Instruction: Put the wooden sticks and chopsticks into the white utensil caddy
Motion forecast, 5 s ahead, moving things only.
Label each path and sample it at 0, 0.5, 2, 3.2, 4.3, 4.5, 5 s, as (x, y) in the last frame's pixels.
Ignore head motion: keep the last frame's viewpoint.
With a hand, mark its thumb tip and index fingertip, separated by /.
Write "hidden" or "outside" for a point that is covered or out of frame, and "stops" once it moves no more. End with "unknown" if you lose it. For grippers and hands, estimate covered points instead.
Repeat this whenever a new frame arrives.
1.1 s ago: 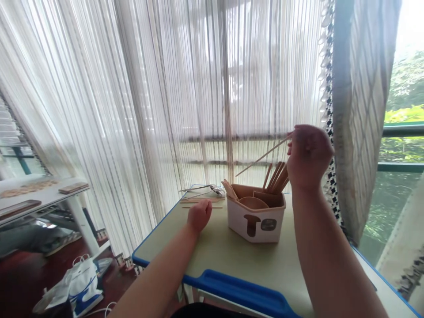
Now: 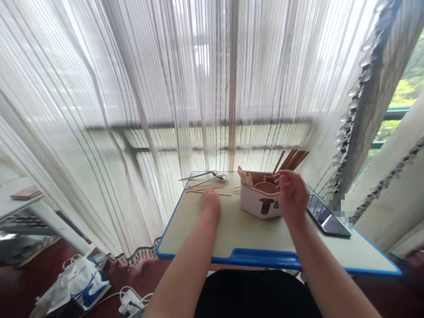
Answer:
light wooden chopstick: (213, 193) (213, 197) (241, 201) (283, 156) hidden hidden hidden
light wooden chopstick: hidden hidden hidden (208, 189) (212, 193) (215, 196) (219, 184)
left hand: (217, 195)/(217, 195) (217, 196)/(216, 197) (230, 202)/(226, 203) (224, 198)/(219, 193) (217, 195)/(213, 189) (216, 195)/(214, 194) (220, 189)/(220, 189)
right hand: (281, 179)/(278, 171) (241, 219)/(238, 213) (262, 202)/(259, 198) (298, 133)/(292, 134) (254, 161)/(253, 163) (255, 160)/(254, 162) (251, 164)/(248, 161)

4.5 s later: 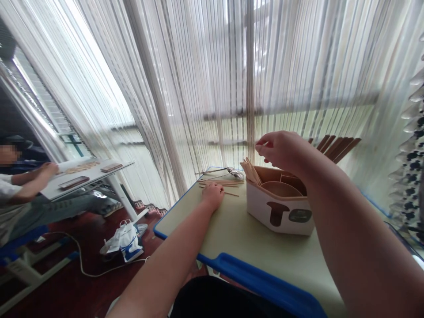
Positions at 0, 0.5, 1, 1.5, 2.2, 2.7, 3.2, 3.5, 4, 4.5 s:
light wooden chopstick: (222, 192) (222, 178) (225, 181) (226, 176) (277, 139) (256, 167) hidden hidden hidden hidden
light wooden chopstick: hidden hidden hidden hidden (219, 184) (219, 184) (218, 186) (217, 192) (224, 186) (233, 181)
left hand: (224, 191)/(223, 190) (222, 183)/(224, 183) (223, 185)/(227, 185) (226, 185)/(226, 188) (231, 188)/(227, 186) (232, 190)/(229, 187) (230, 190)/(227, 185) (226, 191)/(224, 192) (228, 186)/(230, 185) (229, 188)/(232, 185)
right hand: (256, 148)/(257, 151) (250, 152)/(248, 150) (230, 180)/(229, 180) (229, 163)/(232, 170) (295, 108)/(289, 120) (252, 152)/(250, 150) (253, 154)/(245, 146) (256, 148)/(247, 140) (248, 179)/(244, 176) (240, 180)/(239, 183)

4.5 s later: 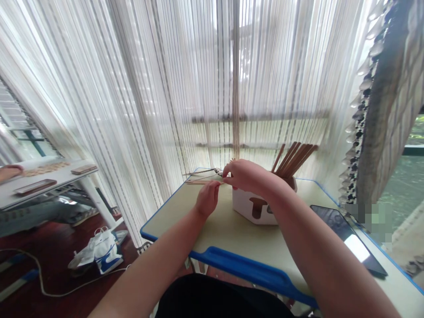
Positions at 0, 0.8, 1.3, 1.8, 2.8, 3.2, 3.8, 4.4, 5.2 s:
light wooden chopstick: (220, 180) (243, 156) (272, 158) (243, 173) (240, 174) hidden hidden hidden hidden
light wooden chopstick: hidden hidden hidden hidden (206, 183) (206, 183) (206, 182) (208, 188) (208, 195)
left hand: (217, 187)/(219, 184) (224, 189)/(221, 192) (217, 189)/(212, 180) (217, 190)/(212, 183) (216, 190)/(214, 185) (216, 190)/(214, 187) (219, 185)/(214, 180) (216, 186)/(214, 186) (212, 191)/(211, 192)
right hand: (227, 179)/(226, 182) (265, 129)/(263, 139) (277, 125)/(277, 133) (242, 164)/(239, 166) (238, 165)/(237, 164) (230, 158)/(229, 156) (223, 168)/(227, 158) (225, 154)/(229, 152) (235, 145)/(239, 147)

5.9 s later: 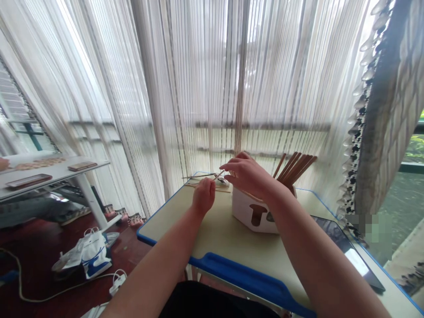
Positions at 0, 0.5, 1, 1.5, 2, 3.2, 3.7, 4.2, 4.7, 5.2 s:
light wooden chopstick: (217, 176) (226, 170) (276, 148) (245, 172) hidden hidden hidden hidden hidden hidden
left hand: (214, 183)/(214, 187) (215, 184)/(216, 188) (217, 192)/(215, 195) (217, 196)/(215, 195) (218, 197)/(217, 196) (216, 202)/(216, 203) (217, 203)/(216, 206) (213, 195)/(210, 199) stops
right hand: (225, 177)/(219, 169) (236, 156)/(232, 156) (313, 122)/(305, 122) (245, 160)/(240, 161) (243, 161)/(239, 157) (283, 225)/(285, 219) (288, 228)/(289, 224) (249, 217)/(249, 215) (229, 167)/(231, 171) (240, 164)/(236, 168)

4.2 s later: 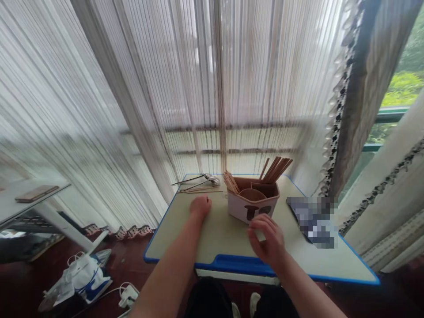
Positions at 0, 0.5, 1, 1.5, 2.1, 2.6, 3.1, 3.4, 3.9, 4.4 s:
light wooden chopstick: (202, 192) (202, 192) (202, 192) (202, 192) (202, 192) (203, 191) (209, 196) (201, 197) (211, 204) (210, 206)
left hand: (208, 197)/(206, 200) (209, 198)/(207, 201) (208, 198)/(207, 201) (209, 198)/(207, 202) (209, 198)/(208, 201) (207, 198)/(204, 189) (202, 198)/(203, 198) (199, 199)/(199, 203) (206, 204)/(204, 207) (205, 204)/(204, 206)
right hand: (250, 222)/(249, 220) (222, 175)/(224, 176) (231, 171)/(228, 173) (233, 175)/(229, 175) (217, 183)/(221, 162) (220, 178)/(221, 170) (216, 215)/(215, 211) (218, 208)/(217, 205) (221, 205)/(219, 205) (217, 208)/(214, 205)

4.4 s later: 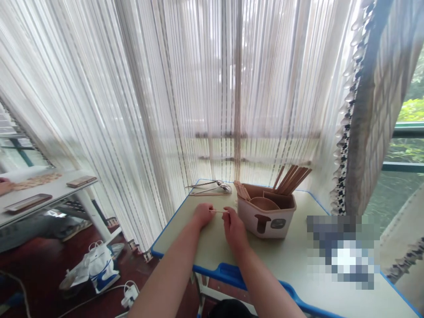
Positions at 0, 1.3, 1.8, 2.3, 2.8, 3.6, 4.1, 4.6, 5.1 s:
light wooden chopstick: (219, 212) (274, 173) (265, 163) (258, 166) (250, 183) (249, 182) (248, 190) hidden hidden
left hand: (214, 210)/(213, 213) (219, 203)/(214, 215) (218, 199)/(216, 209) (217, 198)/(215, 209) (218, 200)/(216, 206) stops
right hand: (226, 214)/(223, 211) (327, 176)/(317, 176) (293, 142)/(293, 142) (263, 155)/(263, 163) (247, 177)/(247, 179) (247, 167)/(249, 171) (248, 183)/(246, 183) (236, 179)/(232, 177) (228, 191)/(229, 173)

